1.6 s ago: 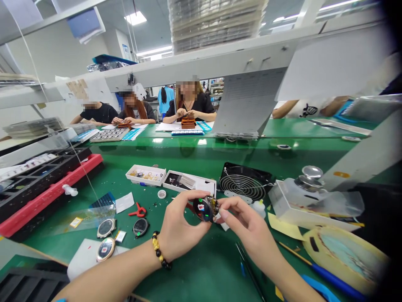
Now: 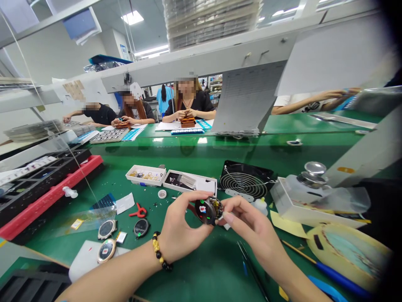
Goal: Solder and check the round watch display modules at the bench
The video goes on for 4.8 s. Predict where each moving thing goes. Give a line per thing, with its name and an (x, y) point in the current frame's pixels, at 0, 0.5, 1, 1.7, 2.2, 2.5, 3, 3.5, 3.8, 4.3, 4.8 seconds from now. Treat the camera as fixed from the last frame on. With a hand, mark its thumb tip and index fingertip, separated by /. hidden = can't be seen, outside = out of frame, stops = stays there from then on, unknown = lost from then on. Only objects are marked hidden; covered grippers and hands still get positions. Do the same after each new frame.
round black watch display module with circuit board: (208, 211) (208, 212) (209, 211) (210, 213) (210, 212) (209, 201) (217, 248) (208, 241) (209, 241) (214, 233) (220, 232)
long black tweezers: (254, 271) (254, 271) (254, 271) (254, 271) (254, 271) (254, 271) (254, 271) (228, 257) (251, 266) (259, 247) (276, 269)
left hand: (314, 219)/(311, 197) (313, 219)/(311, 200) (316, 221)/(312, 198) (315, 220)/(313, 201) (315, 220)/(312, 200) (314, 219)/(312, 197) (324, 301)/(342, 281) (314, 293)/(339, 285) outside/(344, 281) outside/(340, 287) (319, 300)/(343, 284)
right hand: (327, 209)/(328, 217) (328, 211)/(328, 218) (329, 210)/(329, 217) (327, 211)/(328, 218) (328, 210)/(329, 218) (328, 211)/(330, 218) (372, 289)/(380, 296) outside outside (376, 292)/(368, 289) outside/(363, 299)

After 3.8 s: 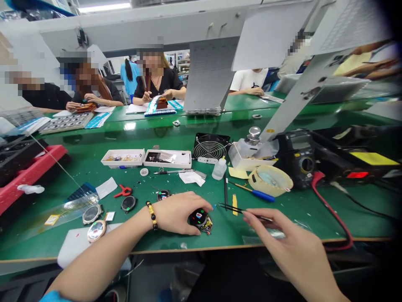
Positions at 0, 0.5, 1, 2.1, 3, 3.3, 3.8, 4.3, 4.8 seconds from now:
round black watch display module with circuit board: (200, 219) (205, 211) (211, 208) (214, 206) (218, 210) (219, 211) (221, 212) (222, 211) (224, 207)
long black tweezers: (248, 214) (256, 202) (273, 211) (281, 211) (292, 209) (283, 213) (283, 211) (284, 211) (288, 204)
left hand: (301, 236)/(315, 212) (300, 230)/(313, 217) (300, 229)/(314, 214) (302, 230)/(314, 215) (301, 228)/(313, 219) (301, 228)/(314, 221) (301, 228)/(314, 223) (301, 228)/(315, 221) (302, 228)/(317, 212)
right hand: (352, 216)/(351, 214) (333, 210)/(329, 212) (333, 216)/(326, 218) (334, 219)/(328, 221) (338, 215)/(331, 218) (334, 227)/(328, 226) (332, 224)/(328, 226) (331, 223)/(326, 226) (333, 217)/(329, 220)

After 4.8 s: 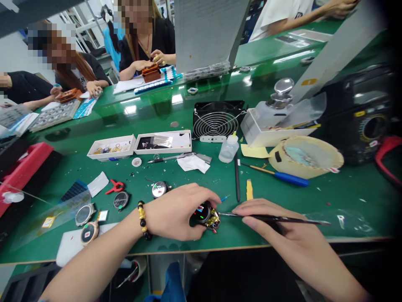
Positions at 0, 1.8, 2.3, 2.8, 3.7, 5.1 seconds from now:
round black watch display module with circuit board: (204, 215) hidden hidden hidden (217, 220) (219, 217)
long black tweezers: (273, 218) hidden hidden (301, 215) (293, 254) (290, 248)

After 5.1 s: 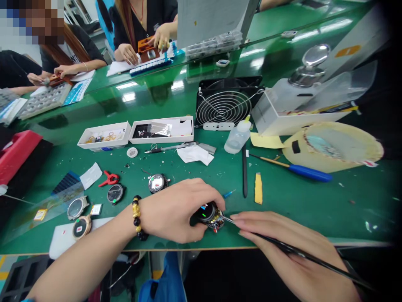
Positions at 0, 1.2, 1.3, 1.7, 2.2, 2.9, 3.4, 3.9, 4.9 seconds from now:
round black watch display module with circuit board: (209, 215) (213, 223) (213, 224) (212, 223) (208, 217) (205, 214) (208, 215) (213, 217) (211, 219)
long black tweezers: (289, 248) (294, 258) (294, 259) (293, 255) (293, 249) (293, 245) (296, 247) (296, 249) (294, 245)
left hand: (304, 222)/(327, 216) (313, 226)/(333, 220) (313, 226)/(333, 221) (313, 226)/(331, 221) (315, 226)/(327, 215) (315, 226)/(328, 212) (314, 225)/(330, 213) (314, 224)/(331, 215) (314, 225)/(333, 218)
right hand: (348, 229)/(341, 230) (351, 236)/(344, 235) (351, 237)/(344, 237) (351, 232)/(343, 233) (349, 227)/(340, 230) (349, 223)/(341, 226) (352, 231)/(347, 230) (350, 231)/(344, 231) (349, 226)/(344, 227)

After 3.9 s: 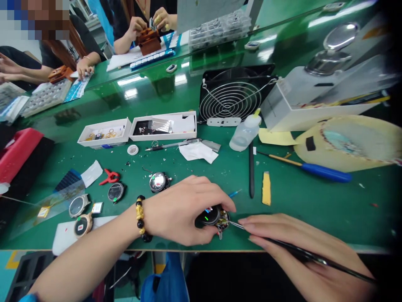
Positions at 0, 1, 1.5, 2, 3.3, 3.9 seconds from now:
round black watch display module with circuit board: (212, 217) (210, 220) (207, 217) (203, 218) (152, 218) (147, 229)
long black tweezers: (298, 252) (296, 247) (294, 241) (288, 234) (209, 211) (221, 220)
left hand: (317, 226)/(337, 217) (318, 227)/(338, 221) (319, 228)/(334, 219) (319, 228)/(328, 222) (303, 225)/(314, 196) (303, 218)/(324, 210)
right hand: (357, 234)/(350, 235) (355, 229)/(350, 230) (352, 222)/(345, 225) (349, 220)/(344, 220) (344, 218)/(336, 206) (344, 218)/(336, 208)

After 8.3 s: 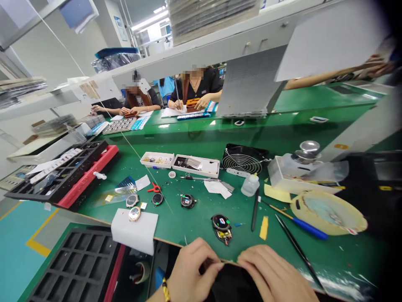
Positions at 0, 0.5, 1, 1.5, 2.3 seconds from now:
round black watch display module with circuit board: (221, 226) (221, 226) (230, 210) (235, 208) (233, 211)
left hand: (322, 265)/(322, 269) (322, 249)/(327, 253) (323, 248)/(326, 251) (324, 249)/(328, 253) (325, 253)/(331, 256)
right hand: (354, 260)/(346, 262) (347, 241)/(339, 236) (338, 237)/(332, 237) (341, 235)/(334, 240) (341, 236)/(333, 238)

